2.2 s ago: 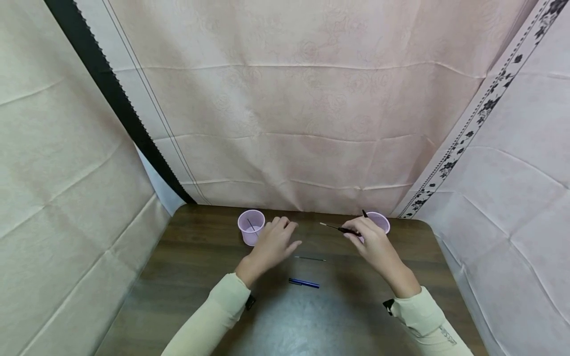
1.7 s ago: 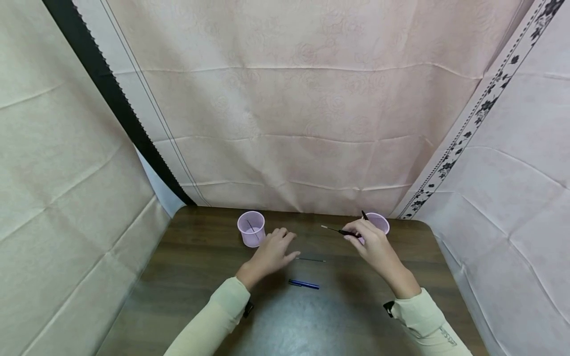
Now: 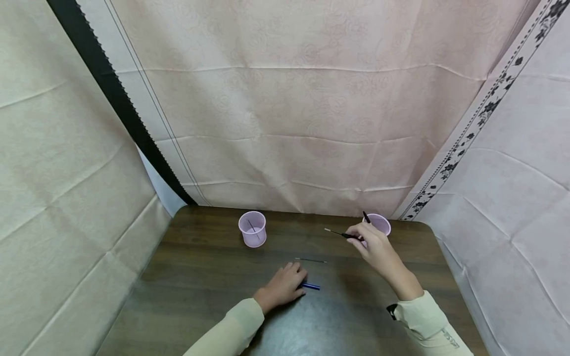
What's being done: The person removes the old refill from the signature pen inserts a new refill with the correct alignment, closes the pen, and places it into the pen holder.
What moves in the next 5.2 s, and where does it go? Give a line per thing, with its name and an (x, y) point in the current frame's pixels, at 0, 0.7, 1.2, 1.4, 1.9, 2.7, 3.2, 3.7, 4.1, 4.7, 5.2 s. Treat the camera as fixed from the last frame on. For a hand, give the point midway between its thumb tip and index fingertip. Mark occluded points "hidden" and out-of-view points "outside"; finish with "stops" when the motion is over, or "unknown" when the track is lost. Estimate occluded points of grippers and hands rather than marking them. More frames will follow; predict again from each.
blue pen barrel: (307, 286) (308, 286) (309, 286) (309, 284) (309, 270) (307, 246) (309, 235) (310, 234) (311, 233) (318, 234) (322, 235)
left hand: (303, 287) (304, 287) (304, 286) (304, 283) (305, 271) (302, 247) (303, 236) (304, 235) (304, 233) (307, 234) (311, 234)

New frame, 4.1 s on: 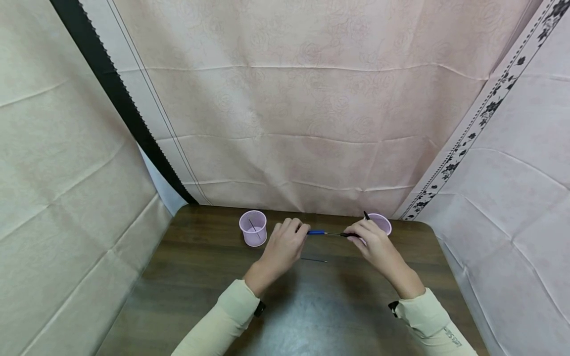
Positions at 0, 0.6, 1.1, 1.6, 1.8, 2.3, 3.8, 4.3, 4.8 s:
blue pen barrel: (312, 232) (319, 233) stops

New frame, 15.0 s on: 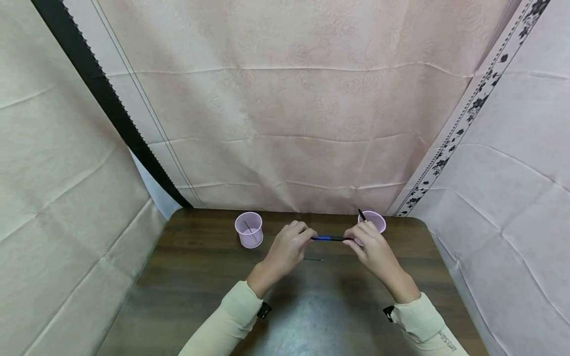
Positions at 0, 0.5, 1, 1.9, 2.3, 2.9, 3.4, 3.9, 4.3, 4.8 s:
blue pen barrel: (318, 238) (321, 240) (323, 240) (332, 226) (344, 222) (357, 217) (367, 214) (374, 220) (374, 223) (374, 226)
black pen grip section with refill: (340, 238) (341, 241) (339, 240) (353, 228) (364, 222) (378, 218) (389, 216) (391, 218) (389, 219) (384, 219)
left hand: (313, 238) (315, 240) (319, 241) (304, 231) (300, 238) (300, 252) (298, 259) (293, 263) stops
right hand: (342, 241) (336, 243) (335, 240) (352, 229) (365, 221) (380, 217) (391, 217) (399, 216) (395, 214) (385, 215)

